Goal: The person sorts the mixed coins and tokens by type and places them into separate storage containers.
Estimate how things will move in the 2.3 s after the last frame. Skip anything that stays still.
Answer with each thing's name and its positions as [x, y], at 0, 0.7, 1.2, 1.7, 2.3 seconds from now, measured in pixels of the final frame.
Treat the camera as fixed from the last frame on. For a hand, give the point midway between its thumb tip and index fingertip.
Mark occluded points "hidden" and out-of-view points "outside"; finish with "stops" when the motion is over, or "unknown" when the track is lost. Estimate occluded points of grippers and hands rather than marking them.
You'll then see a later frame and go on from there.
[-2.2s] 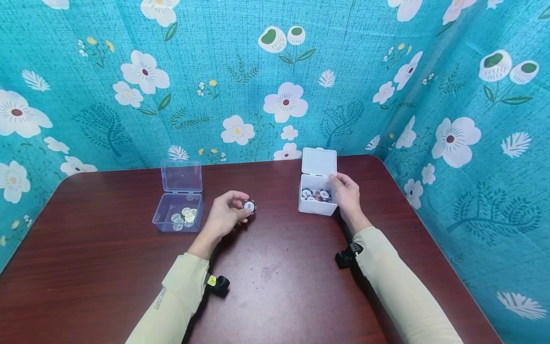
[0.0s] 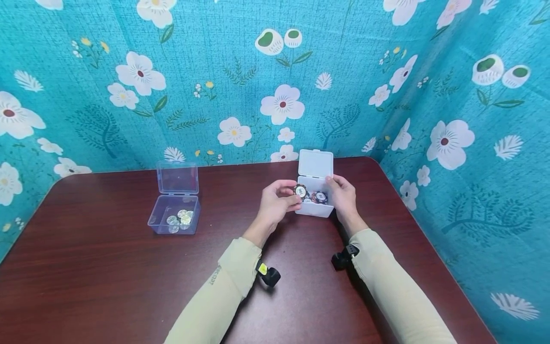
black and white poker chip: [301, 191] [308, 190] [311, 189] [312, 197] [312, 197]
left hand: [303, 191] [311, 190] [313, 189] [314, 191] [294, 197]

